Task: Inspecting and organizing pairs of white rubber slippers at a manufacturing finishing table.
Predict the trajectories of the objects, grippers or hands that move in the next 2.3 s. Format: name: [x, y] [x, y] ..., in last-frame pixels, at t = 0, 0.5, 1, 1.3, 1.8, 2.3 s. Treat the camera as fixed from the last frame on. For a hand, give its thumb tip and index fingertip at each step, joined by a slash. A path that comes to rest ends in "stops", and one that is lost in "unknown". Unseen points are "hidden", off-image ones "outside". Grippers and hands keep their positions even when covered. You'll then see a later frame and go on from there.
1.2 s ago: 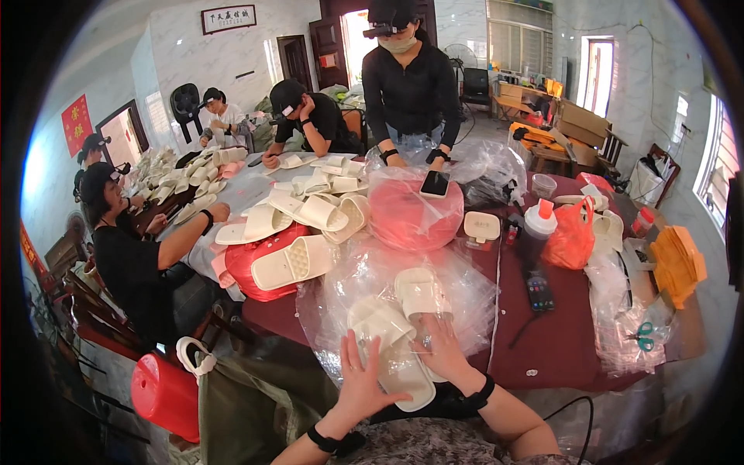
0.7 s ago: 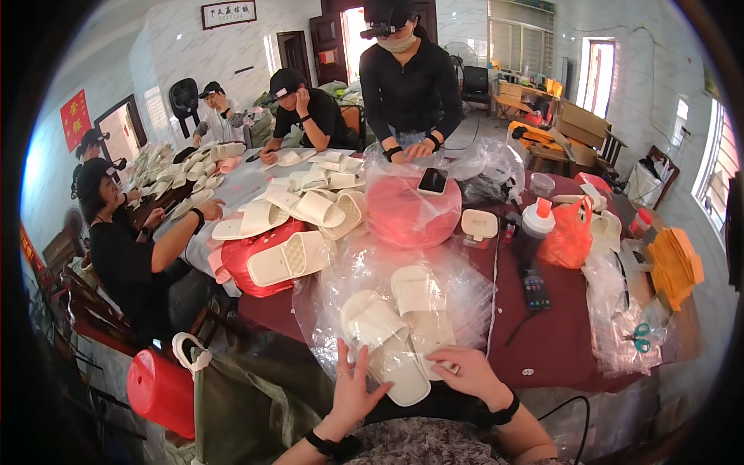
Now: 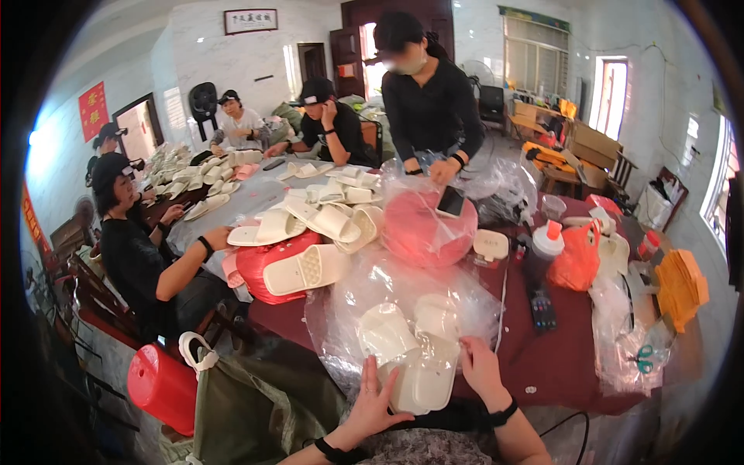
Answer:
white rubber slipper: [393, 352] [393, 353] [387, 319] [390, 316] [389, 331] [391, 328]
white rubber slipper: [436, 349] [436, 344] [440, 316] [440, 313] [441, 321] [441, 321]
left hand: [416, 416]/[400, 369] [409, 418]/[403, 371] [384, 368]/[354, 333] [390, 362]/[376, 335] [381, 365]/[369, 347] [396, 379]/[383, 357]
right hand: [462, 356]/[465, 338] [433, 414]/[461, 351] [450, 362]/[466, 336] [449, 358]/[464, 337] [449, 371]/[464, 357] [448, 375]/[465, 355]

